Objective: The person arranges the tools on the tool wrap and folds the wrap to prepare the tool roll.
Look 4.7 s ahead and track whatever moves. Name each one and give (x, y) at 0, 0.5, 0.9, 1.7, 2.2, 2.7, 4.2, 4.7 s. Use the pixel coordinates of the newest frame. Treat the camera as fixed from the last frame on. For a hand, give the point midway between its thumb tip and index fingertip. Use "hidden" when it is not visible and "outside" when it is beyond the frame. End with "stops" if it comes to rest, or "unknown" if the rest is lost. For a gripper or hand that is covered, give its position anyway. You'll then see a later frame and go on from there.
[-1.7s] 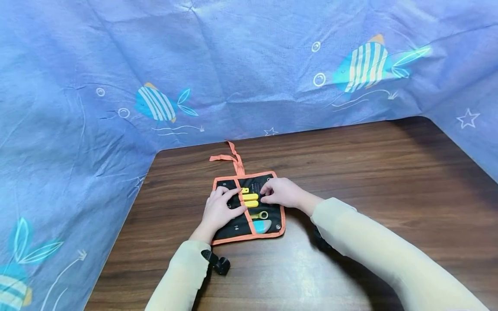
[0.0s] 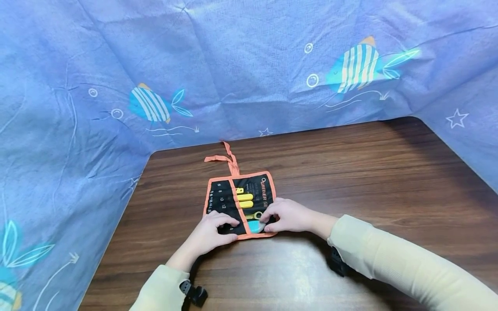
left hand: (238, 232) (240, 234) (239, 234) (237, 226) (235, 214) stops
right hand: (262, 228) (260, 227) (258, 228) (258, 224) (256, 220) (255, 217) (255, 212) (254, 212)

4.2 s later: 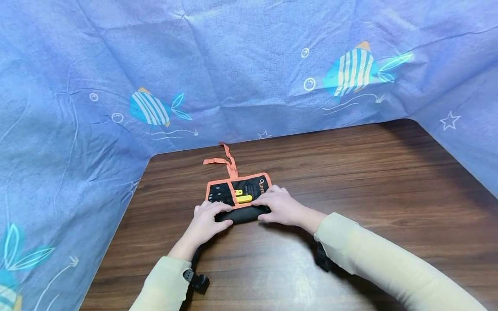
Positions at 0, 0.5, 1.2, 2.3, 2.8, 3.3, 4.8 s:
left hand: (233, 217) (235, 217) (237, 218) (238, 216) (237, 215) (236, 209) (237, 196)
right hand: (254, 213) (253, 214) (252, 214) (253, 214) (253, 212) (253, 207) (250, 193)

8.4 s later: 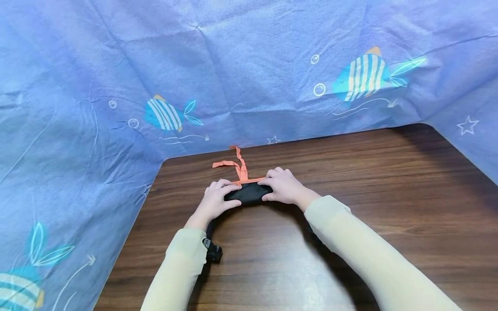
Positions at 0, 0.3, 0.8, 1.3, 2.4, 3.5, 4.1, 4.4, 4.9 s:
right hand: (259, 193) (260, 192) (264, 197) (263, 198) (260, 195) (262, 195) (266, 191) (266, 189) (268, 186)

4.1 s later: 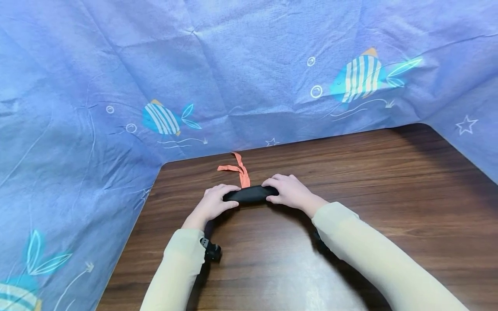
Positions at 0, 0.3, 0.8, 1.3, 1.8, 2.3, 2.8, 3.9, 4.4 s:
black tool wrap with orange trim: (250, 195) (250, 194) (249, 191) (248, 190) (248, 189) stops
left hand: (239, 197) (239, 196) (235, 194) (230, 192) (230, 190) (229, 190) (226, 190) (224, 190) (222, 191)
right hand: (265, 194) (265, 192) (266, 188) (268, 185) (267, 185) (269, 184) (272, 181) stops

